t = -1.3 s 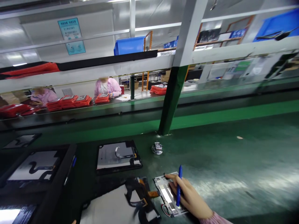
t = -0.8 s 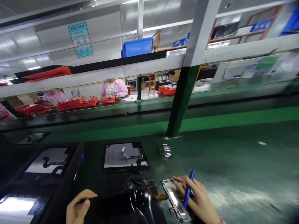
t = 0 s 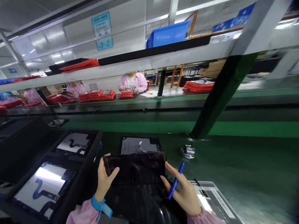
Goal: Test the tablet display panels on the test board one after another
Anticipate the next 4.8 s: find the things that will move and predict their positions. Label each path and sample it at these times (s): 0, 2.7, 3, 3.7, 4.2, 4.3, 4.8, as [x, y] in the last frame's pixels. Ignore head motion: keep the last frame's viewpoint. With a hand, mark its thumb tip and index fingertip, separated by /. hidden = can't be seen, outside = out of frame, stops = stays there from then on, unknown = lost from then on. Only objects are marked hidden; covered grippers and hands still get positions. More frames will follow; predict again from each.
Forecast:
blue pen: [176, 180] hidden [170, 154] [200, 172] [219, 179] [222, 181] [252, 204]
tablet display panel: [135, 171] [144, 185] [153, 188] [154, 184] [163, 192] [163, 194] [171, 200]
left hand: [117, 166]/[109, 155] [119, 188]/[118, 184] [121, 184]/[122, 183] [121, 176]/[124, 177] [123, 175]/[129, 179] [124, 176]/[130, 180] [124, 177]/[134, 181]

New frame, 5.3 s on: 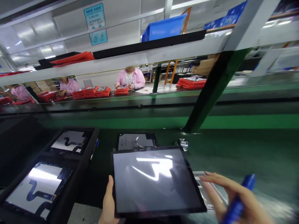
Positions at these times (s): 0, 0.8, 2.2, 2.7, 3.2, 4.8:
blue pen: [239, 200] [207, 196] [201, 179] [202, 193] [191, 207] [192, 208]
tablet display panel: [154, 180] [142, 178] hidden [140, 181] [142, 194] [142, 191]
orange test ribbon cable: hidden hidden [179, 177] [179, 177] [179, 177] [172, 190]
left hand: [113, 176]/[124, 173] [108, 179]/[116, 176] unknown
right hand: [205, 183]/[209, 179] [183, 187]/[183, 175] [196, 177]/[188, 169] [183, 194]/[181, 180] [181, 213]/[175, 211] [179, 194]/[169, 185]

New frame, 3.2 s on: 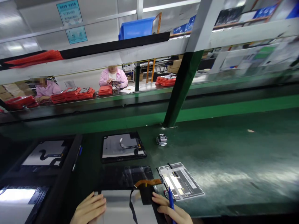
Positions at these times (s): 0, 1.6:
orange test ribbon cable: [152, 182] [150, 195]
left hand: [103, 210]/[108, 209] [139, 205]/[144, 208]
right hand: [163, 212]/[158, 211] [160, 193]/[150, 187]

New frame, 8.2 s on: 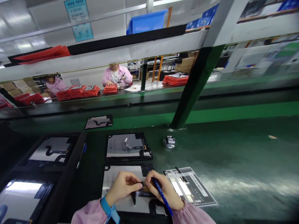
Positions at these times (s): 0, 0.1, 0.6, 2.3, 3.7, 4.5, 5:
blue pen: [162, 196] [162, 196] [162, 199] [187, 175] [158, 179] [184, 185] [186, 189]
tablet display panel: [131, 189] [131, 189] [131, 189] [124, 186] [127, 167] [139, 176] [137, 171]
orange test ribbon cable: [145, 187] [145, 188] hidden [161, 185] hidden hidden hidden
left hand: [144, 186]/[141, 185] [144, 186]/[141, 185] [145, 187]/[141, 187] [100, 183]/[99, 169] unknown
right hand: [146, 180]/[149, 185] [145, 181]/[149, 185] [144, 182]/[147, 187] [176, 167]/[179, 172] [146, 176]/[154, 156] [168, 171]/[183, 183] [168, 170]/[181, 182]

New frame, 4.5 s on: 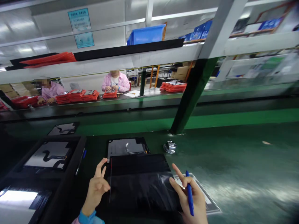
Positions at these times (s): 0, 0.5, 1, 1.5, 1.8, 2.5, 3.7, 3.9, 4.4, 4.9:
blue pen: [190, 193] [192, 197] [194, 207] [164, 155] [173, 168] [174, 166] [122, 204] [153, 198] [184, 196] [186, 199]
tablet display panel: [143, 184] [139, 178] [135, 175] [137, 176] [136, 174] [137, 177] [136, 179] [134, 176] stops
left hand: [108, 185]/[109, 192] [114, 179]/[113, 171] [115, 178]/[111, 169] [112, 176]/[111, 169] [111, 176]/[110, 170] [107, 168]/[116, 168] [105, 170]/[117, 167] [104, 170]/[114, 167] [101, 169]/[112, 166] unknown
right hand: [172, 177]/[187, 190] [172, 177]/[186, 190] [170, 198]/[168, 202] [147, 157]/[159, 156] [153, 162]/[168, 166] [159, 155]/[170, 161] [123, 194]/[110, 189] [152, 190]/[138, 182] [167, 182]/[167, 176] [167, 186]/[168, 182]

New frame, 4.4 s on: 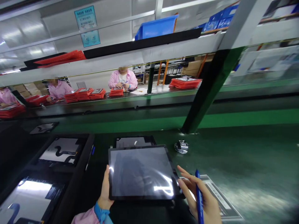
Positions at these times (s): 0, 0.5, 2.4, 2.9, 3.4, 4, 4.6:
blue pen: [199, 197] [202, 201] [209, 189] hidden hidden [204, 217] [201, 219]
tablet display panel: [142, 173] [142, 173] [140, 174] [145, 213] [148, 205] [147, 201] [147, 201]
right hand: [179, 182]/[180, 176] [179, 186]/[180, 181] [193, 177]/[192, 176] unknown

